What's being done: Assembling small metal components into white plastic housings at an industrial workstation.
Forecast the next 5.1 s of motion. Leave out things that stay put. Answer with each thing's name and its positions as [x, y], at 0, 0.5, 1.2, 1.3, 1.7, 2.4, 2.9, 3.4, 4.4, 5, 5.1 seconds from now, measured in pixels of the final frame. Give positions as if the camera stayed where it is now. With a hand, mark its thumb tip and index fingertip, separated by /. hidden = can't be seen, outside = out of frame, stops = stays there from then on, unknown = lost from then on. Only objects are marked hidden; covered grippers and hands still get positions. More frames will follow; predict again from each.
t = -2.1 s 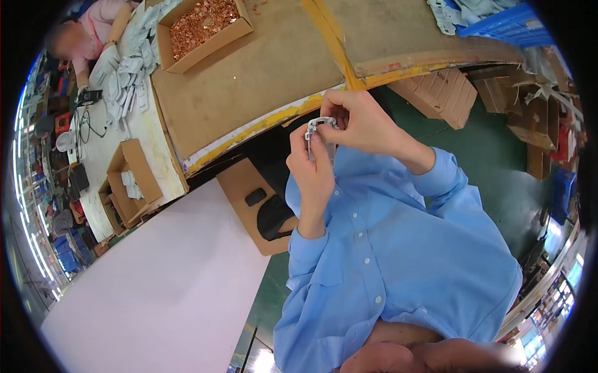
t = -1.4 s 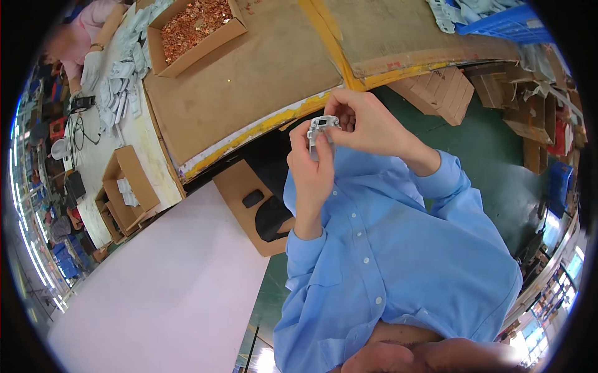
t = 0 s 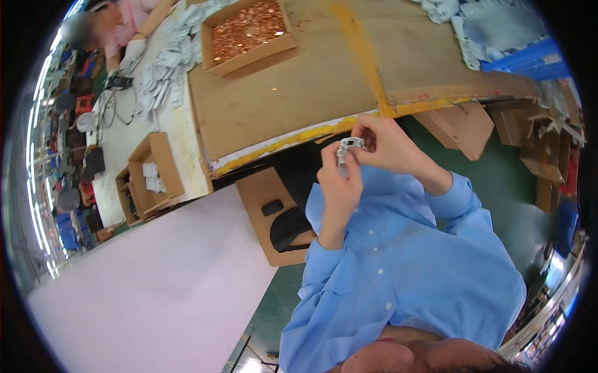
white plastic housing: [348, 150] [257, 129] hidden hidden hidden hidden hidden hidden hidden hidden hidden
white plastic housing: hidden hidden [471, 41] [471, 41] [470, 53] [323, 134] [272, 160] [266, 175] [321, 164] [332, 160] [336, 160]
left hand: [350, 152]/[344, 144] [259, 141]/[254, 136] [145, 100]/[138, 111] [146, 99]/[136, 106] [208, 136]/[204, 128] [335, 137]/[304, 114] [294, 157]/[281, 139] [279, 172]/[288, 153] [330, 139]/[346, 129] [334, 154]/[336, 125] [338, 156]/[338, 125]
right hand: [354, 150]/[361, 141] [346, 122]/[348, 109] [463, 55]/[469, 47] [462, 51]/[469, 33] [471, 69]/[470, 58] [343, 131]/[344, 122] [276, 42]/[278, 39] [256, 37]/[254, 33] [347, 141]/[347, 139] stops

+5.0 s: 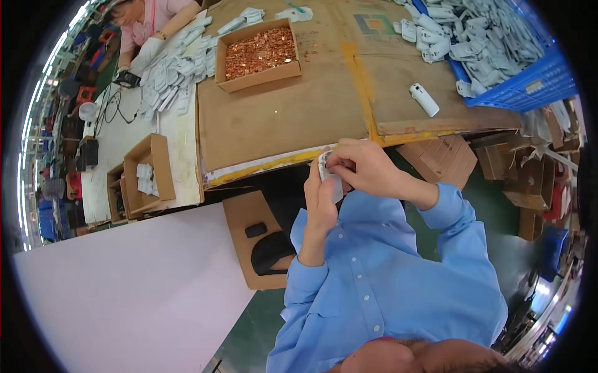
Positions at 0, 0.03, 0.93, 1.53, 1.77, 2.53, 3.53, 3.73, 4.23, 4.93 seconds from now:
white plastic housing: [330, 176] [333, 176] [344, 180] [350, 181] [349, 182] [348, 183] [352, 177] [351, 179] [351, 183] [339, 167]
left hand: [329, 176]/[332, 150] [332, 178]/[334, 151] [333, 173]/[344, 164] [339, 173]/[348, 170] [339, 175]/[347, 172] [340, 175]/[347, 170] [345, 176]/[351, 168] [346, 178]/[352, 170] [349, 181]/[354, 172] [333, 179]/[331, 176]
right hand: [338, 168]/[338, 166] [340, 168]/[339, 167] [345, 171]/[346, 159] [347, 171]/[352, 163] [346, 173]/[352, 165] [349, 173]/[352, 162] [351, 170]/[354, 162] [351, 172]/[356, 163] [354, 175]/[358, 166] [347, 162]/[350, 152]

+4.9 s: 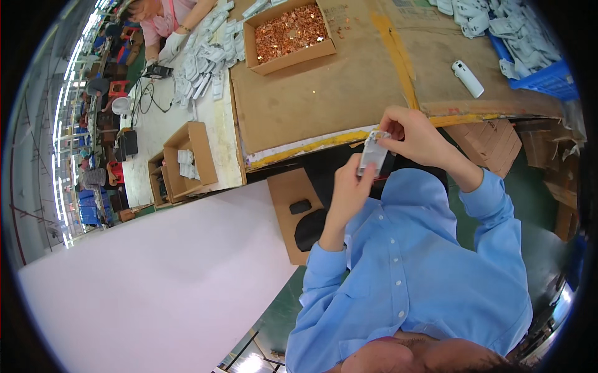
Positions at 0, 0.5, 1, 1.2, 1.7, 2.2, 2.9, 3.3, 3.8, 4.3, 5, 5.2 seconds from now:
white plastic housing: [467, 78] [468, 79] [405, 92] [344, 141] [330, 174] [334, 166] [362, 149] [396, 153] [399, 156] [391, 160] stops
small copper contact: hidden hidden hidden hidden hidden hidden [369, 133] [390, 139] [395, 140] hidden hidden hidden
left hand: [370, 161]/[369, 158] [187, 85]/[187, 90] [289, 96]/[278, 83] [342, 140]/[336, 124] [329, 166]/[337, 162] [337, 160]/[343, 154] [370, 156]/[363, 132] [393, 154]/[390, 134] [397, 156]/[393, 138] [381, 154]/[386, 142] stops
right hand: [384, 145]/[387, 133] [470, 87]/[475, 71] [419, 105]/[413, 96] [358, 140]/[352, 138] [282, 43]/[283, 38] [285, 40]/[284, 29] [377, 134]/[374, 131] [398, 145]/[398, 140] [400, 146]/[405, 136] [393, 153]/[398, 141] [391, 152]/[398, 147] [391, 155]/[397, 148]

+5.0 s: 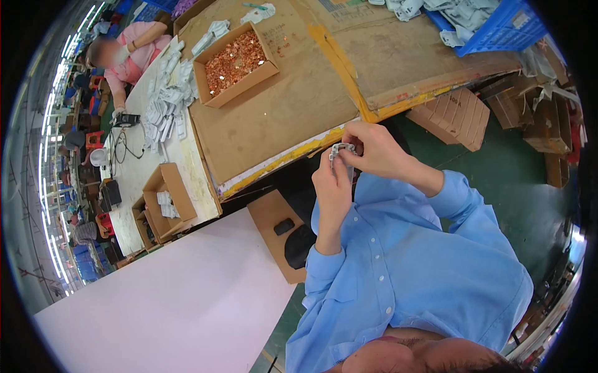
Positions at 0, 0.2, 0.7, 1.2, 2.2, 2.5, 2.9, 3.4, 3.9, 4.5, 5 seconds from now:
white plastic housing: [342, 157] [341, 157] [348, 158] [344, 162] [325, 150] [207, 126] hidden hidden hidden hidden hidden
white plastic housing: [450, 38] [450, 38] [450, 38] [450, 38] [450, 38] [450, 38] [440, 40] [427, 43] [311, 166] [277, 177] [288, 158]
left hand: [337, 155]/[343, 148] [336, 155]/[341, 148] [347, 158]/[350, 148] [343, 163]/[346, 151] [318, 162]/[318, 156] [199, 142]/[203, 142] [146, 124]/[151, 125] [265, 130]/[248, 124] [309, 165]/[310, 157] [286, 178]/[285, 169] [289, 161]/[295, 151]
right hand: [345, 152]/[351, 145] [345, 154]/[350, 146] [352, 154]/[356, 145] [349, 158]/[352, 148] [336, 137]/[338, 126] [372, 73]/[374, 61] [439, 43]/[436, 28] [427, 51]/[421, 38] [294, 116]/[297, 111] [239, 63]/[243, 56] [242, 65]/[248, 65]

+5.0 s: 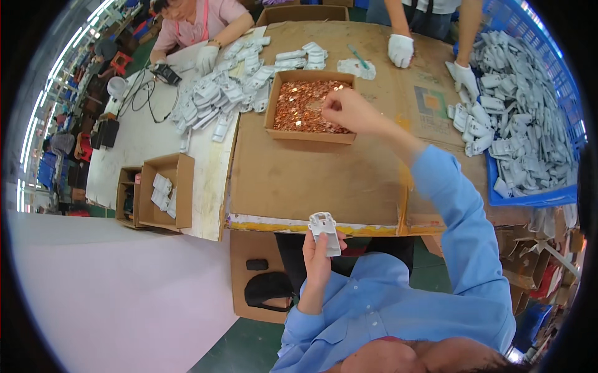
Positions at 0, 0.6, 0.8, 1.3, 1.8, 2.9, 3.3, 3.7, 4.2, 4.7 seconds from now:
white plastic housing: [324, 233] [354, 233] [363, 237] [369, 266] [358, 269] [374, 266] [377, 265] [377, 261] [376, 263] [373, 258]
small copper contact: [322, 111] [389, 213] [395, 229] [376, 244] [358, 258] hidden hidden hidden hidden hidden
left hand: [320, 232]/[328, 224] [344, 225]/[347, 212] [352, 228]/[353, 216] [350, 254]/[355, 236] [351, 266]/[357, 250] [372, 260]/[374, 259] [376, 259]/[378, 258] [375, 256]/[377, 255] [377, 260]/[379, 256] [375, 256]/[375, 253]
right hand: [326, 113]/[330, 115] [392, 219]/[390, 215] [397, 234]/[395, 230] [385, 258]/[382, 255] [362, 262]/[362, 260] [381, 260]/[387, 258] [382, 259]/[391, 257] [382, 258]/[390, 256] [383, 260]/[390, 255] [379, 258]/[385, 251]

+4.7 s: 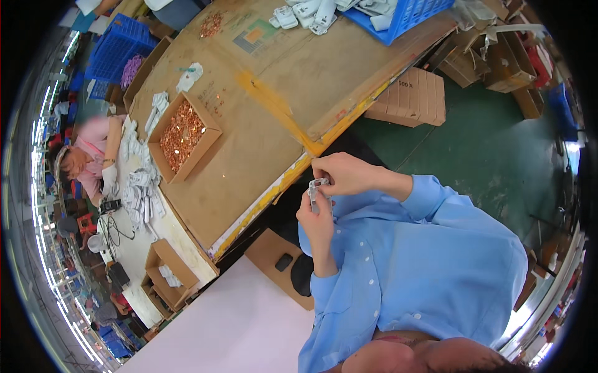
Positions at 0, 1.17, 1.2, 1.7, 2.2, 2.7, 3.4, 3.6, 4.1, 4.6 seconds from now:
white plastic housing: [320, 193] [140, 185] [142, 178] hidden hidden hidden hidden hidden hidden hidden
white plastic housing: hidden hidden hidden [261, 185] [266, 225] [287, 221] [287, 223] [286, 216] [285, 197] [301, 192]
small copper contact: hidden hidden hidden hidden hidden hidden hidden [183, 123] [257, 149] [291, 180]
left hand: [320, 190]/[322, 186] [140, 192]/[141, 196] [142, 190]/[141, 194] [254, 191]/[260, 179] [253, 223]/[253, 217] [275, 218]/[276, 213] [275, 219]/[276, 213] unknown
right hand: [323, 188]/[324, 178] [379, 26]/[371, 20] [378, 28]/[370, 21] [289, 185]/[275, 183] [192, 129]/[191, 127] [194, 120]/[192, 120] [193, 120]/[186, 118] [184, 119]/[185, 116] [257, 149]/[262, 150] [300, 183]/[299, 178]

